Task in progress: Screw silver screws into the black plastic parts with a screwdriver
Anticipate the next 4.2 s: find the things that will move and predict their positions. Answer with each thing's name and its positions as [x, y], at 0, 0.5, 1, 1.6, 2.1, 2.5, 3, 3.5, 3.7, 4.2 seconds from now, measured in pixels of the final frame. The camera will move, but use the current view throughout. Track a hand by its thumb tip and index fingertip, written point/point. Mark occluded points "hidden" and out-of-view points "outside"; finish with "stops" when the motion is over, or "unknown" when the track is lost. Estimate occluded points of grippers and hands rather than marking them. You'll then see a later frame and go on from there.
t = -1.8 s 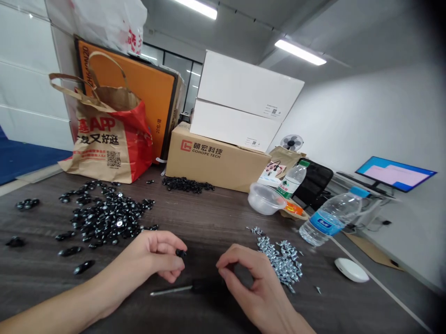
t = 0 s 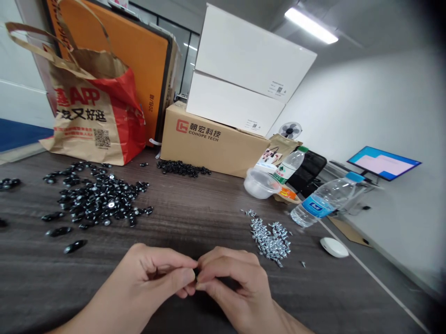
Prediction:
black-handled screwdriver: hidden hidden [191, 263] [224, 223] [222, 222] [221, 222] [218, 217] stops
small black plastic part: [195, 274] [194, 266] [177, 224] [175, 216] [174, 216] [172, 217] [170, 214] [170, 216] stops
small silver screw: [198, 271] [197, 269] [180, 223] [180, 217] [179, 217] [178, 217] [175, 214] [174, 216] stops
left hand: [199, 271]/[204, 289] [198, 262]/[198, 262] [178, 222]/[181, 222] [177, 215]/[178, 214] [177, 215]/[178, 215] [171, 216]/[173, 213] [170, 216]/[172, 212] [172, 218]/[172, 214] stops
right hand: [199, 279]/[192, 288] [194, 271]/[198, 272] [215, 263]/[206, 256] [249, 224]/[245, 221] [246, 223]/[243, 220] [249, 223]/[244, 220] [250, 214]/[243, 221] [248, 209]/[247, 224] [251, 210]/[245, 223] [249, 210]/[248, 225]

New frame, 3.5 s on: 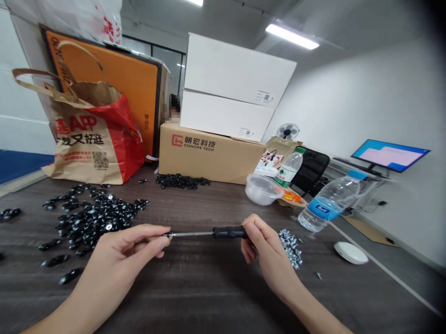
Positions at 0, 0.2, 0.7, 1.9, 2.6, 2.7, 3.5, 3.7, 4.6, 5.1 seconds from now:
right hand: [246, 220]/[248, 237] [249, 221]/[245, 235] [248, 221]/[249, 237] [251, 221]/[244, 232] [245, 224]/[240, 230] [245, 222]/[244, 237] [246, 226]/[243, 238] [245, 224]/[243, 237] [240, 226]/[238, 234] [245, 224]/[244, 242]

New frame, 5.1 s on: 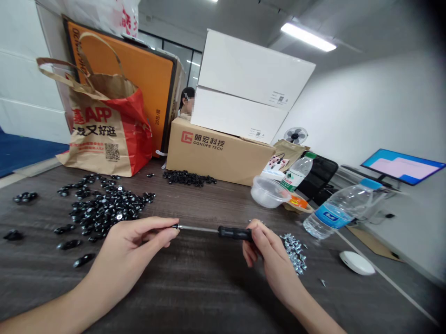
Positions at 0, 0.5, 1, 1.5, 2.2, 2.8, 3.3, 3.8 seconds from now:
right hand: [255, 224]/[253, 242] [250, 228]/[247, 237] [255, 225]/[253, 248] [249, 227]/[246, 241] [255, 225]/[255, 246] [251, 231]/[248, 240] [252, 227]/[254, 250] [249, 229]/[251, 252]

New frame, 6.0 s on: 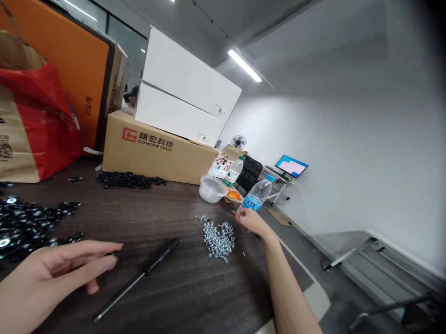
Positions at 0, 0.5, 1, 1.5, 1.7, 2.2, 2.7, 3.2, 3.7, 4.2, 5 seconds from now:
small black plastic part: [112, 255] [121, 263] [127, 271] [134, 279] [127, 278] [127, 282] [128, 293] [132, 290] [132, 291] [131, 290] [126, 301]
small silver screw: hidden hidden hidden hidden [151, 261] [136, 279] [142, 284] [141, 285] [128, 295] [133, 290] [127, 302]
left hand: [118, 258]/[119, 248] [123, 266]/[128, 263] unknown
right hand: [232, 217]/[233, 216] [185, 244]/[180, 247] [156, 261]/[144, 262] [169, 258]/[157, 259] [159, 261]/[141, 264] [148, 271]/[138, 284] [143, 289]/[131, 297] [131, 301]/[136, 290] [123, 316]/[129, 300] [128, 308]/[136, 290] [114, 319]/[123, 304]

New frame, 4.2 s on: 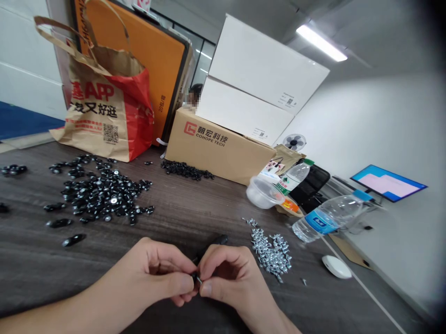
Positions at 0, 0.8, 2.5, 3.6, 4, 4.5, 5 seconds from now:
black-handled screwdriver: [198, 258] [198, 258] [236, 236] [226, 230] [221, 225] [220, 221] [219, 225]
small black plastic part: [195, 278] [193, 287] [177, 225] [174, 222] [171, 216] stops
small silver screw: [199, 280] [196, 290] [180, 225] [178, 222] [176, 216] stops
left hand: [196, 284]/[199, 284] [195, 286]/[200, 315] [179, 230]/[180, 226] [177, 225]/[178, 220] [174, 218]/[175, 213] [173, 217]/[175, 214] [172, 214]/[175, 211]
right hand: [195, 296]/[202, 282] [186, 302]/[192, 290] [258, 240]/[261, 238] [251, 231]/[250, 227] [257, 220]/[247, 230] [253, 220]/[246, 226] [253, 219]/[246, 238]

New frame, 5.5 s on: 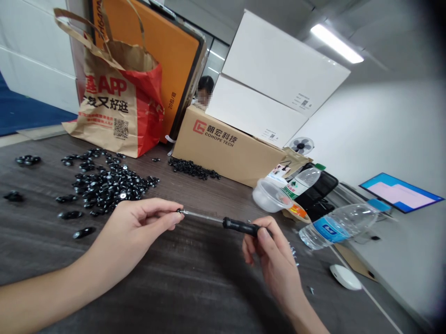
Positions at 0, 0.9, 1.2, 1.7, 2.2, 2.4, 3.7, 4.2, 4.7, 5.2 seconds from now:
right hand: [261, 225]/[255, 235] [259, 227]/[252, 232] [257, 229]/[251, 232] [264, 229]/[257, 245] [260, 229]/[253, 236] [262, 231]/[254, 238] [259, 229]/[251, 230] [261, 225]/[255, 245] [257, 228]/[252, 235] [261, 228]/[252, 241]

